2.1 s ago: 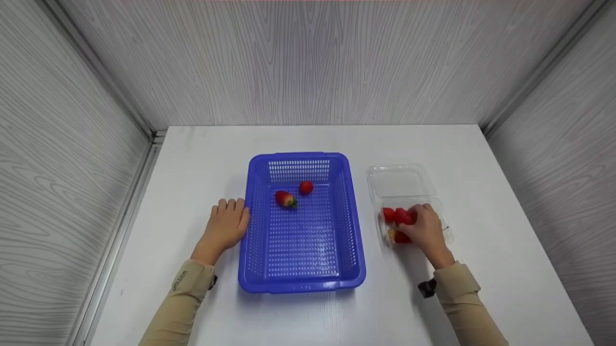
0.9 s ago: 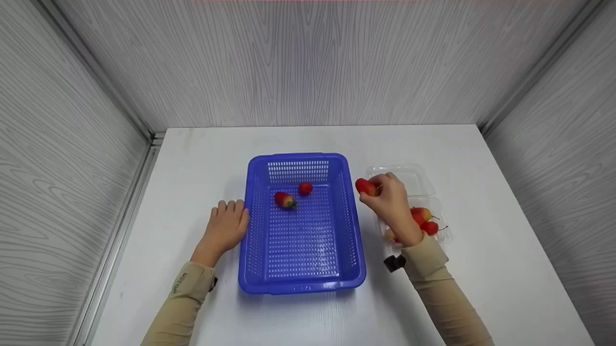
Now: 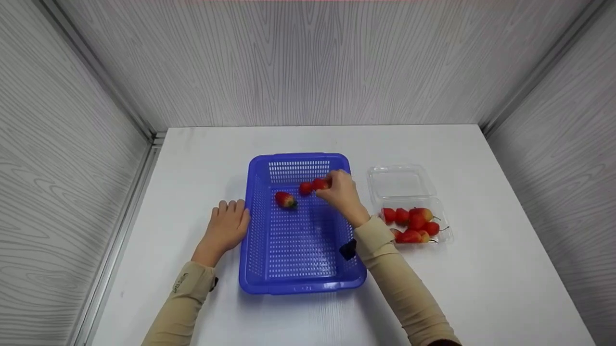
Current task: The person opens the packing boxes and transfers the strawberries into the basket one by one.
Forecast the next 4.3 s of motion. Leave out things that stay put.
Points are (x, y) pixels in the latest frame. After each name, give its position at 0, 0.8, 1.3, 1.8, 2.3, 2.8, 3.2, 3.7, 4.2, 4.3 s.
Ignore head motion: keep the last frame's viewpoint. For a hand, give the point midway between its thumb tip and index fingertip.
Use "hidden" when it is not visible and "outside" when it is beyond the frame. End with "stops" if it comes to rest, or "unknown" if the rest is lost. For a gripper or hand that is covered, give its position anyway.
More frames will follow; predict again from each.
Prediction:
red strawberry with yellow top: (321, 185) (319, 196) (316, 197) stops
right hand: (318, 182) (318, 191) (316, 192) (315, 195) (316, 195) (315, 189) (324, 176) (362, 174) (384, 194) (383, 200)

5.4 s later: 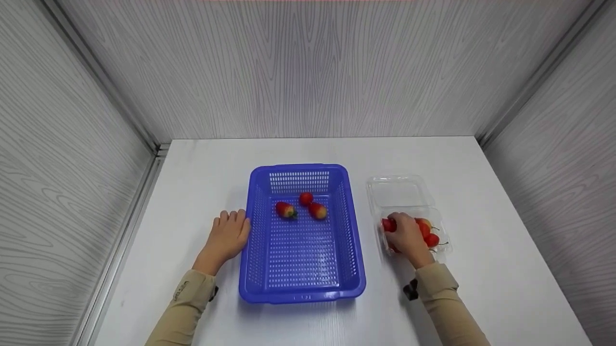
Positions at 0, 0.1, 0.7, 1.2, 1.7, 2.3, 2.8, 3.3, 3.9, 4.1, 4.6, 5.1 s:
small red strawberry: (389, 225) (388, 225) (391, 216) (372, 202) (339, 196) (306, 203) (291, 222) (285, 229) stops
right hand: (381, 221) (381, 221) (386, 212) (364, 198) (333, 192) (299, 202) (288, 221) (283, 224) (282, 225) (287, 227) (295, 224) (297, 216)

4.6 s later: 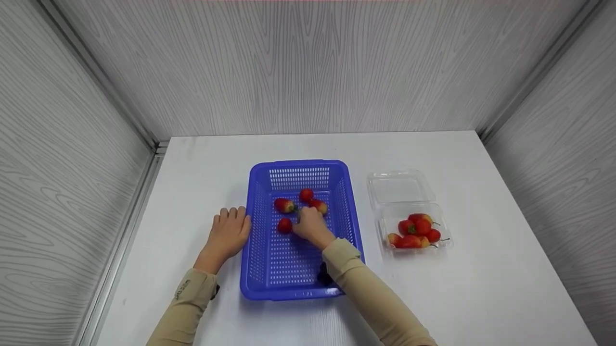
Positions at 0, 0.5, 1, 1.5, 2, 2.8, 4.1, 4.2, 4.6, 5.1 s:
small red strawberry with green leaves: (406, 227) (406, 227) (406, 227) (406, 227) (402, 228) (398, 223) (372, 198) (365, 197) (338, 199) (314, 208)
right hand: (296, 220) (298, 212) (335, 177) (396, 185) (403, 216) (393, 219) (366, 195) (359, 193) (331, 196) (310, 207)

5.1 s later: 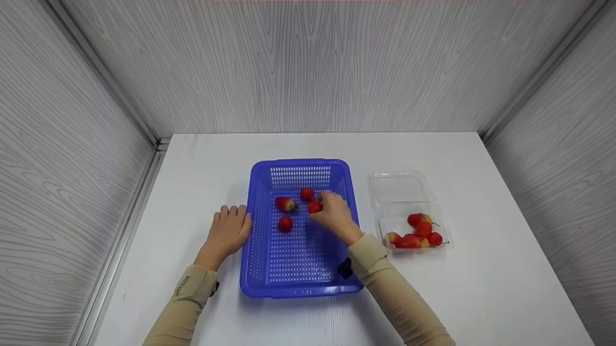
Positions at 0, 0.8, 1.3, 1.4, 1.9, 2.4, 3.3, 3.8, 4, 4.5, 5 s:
small red strawberry with green leaves: (315, 207) (302, 223) stops
large red strawberry with yellow top: (420, 220) (420, 220) (420, 220) (420, 220) (420, 220) (417, 220) (412, 219) (408, 219) (408, 219) (408, 219) (411, 210)
right hand: (310, 205) (298, 219) (304, 218) (307, 216) (334, 195) (395, 195) (412, 215) (407, 216) (407, 217) (405, 218) (406, 207)

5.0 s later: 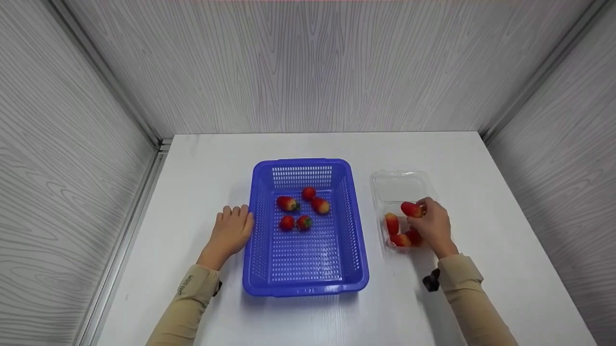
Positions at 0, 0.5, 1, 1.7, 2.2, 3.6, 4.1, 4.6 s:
large red strawberry with yellow top: (413, 210) (412, 207) (391, 199) (343, 196) (323, 207) (322, 227) stops
right hand: (408, 207) (406, 204) (385, 197) (338, 195) (323, 208) (319, 205) (304, 185) (300, 191)

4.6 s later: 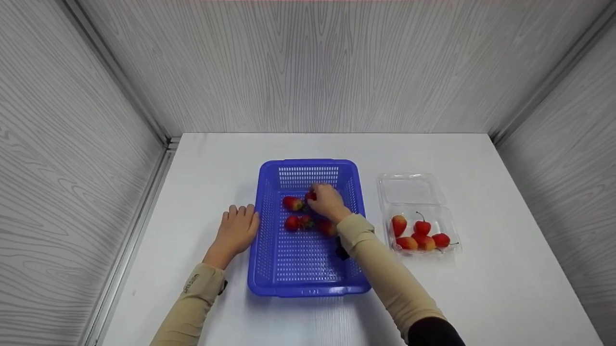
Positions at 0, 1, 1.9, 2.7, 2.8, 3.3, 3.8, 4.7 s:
red strawberry with yellow top: (398, 226) (398, 226) (398, 226) (401, 229) (401, 227) (403, 219) (393, 204) (311, 219)
right hand: (306, 192) (340, 171) (394, 203) (397, 223) (398, 222) (401, 215) (389, 199) (310, 214)

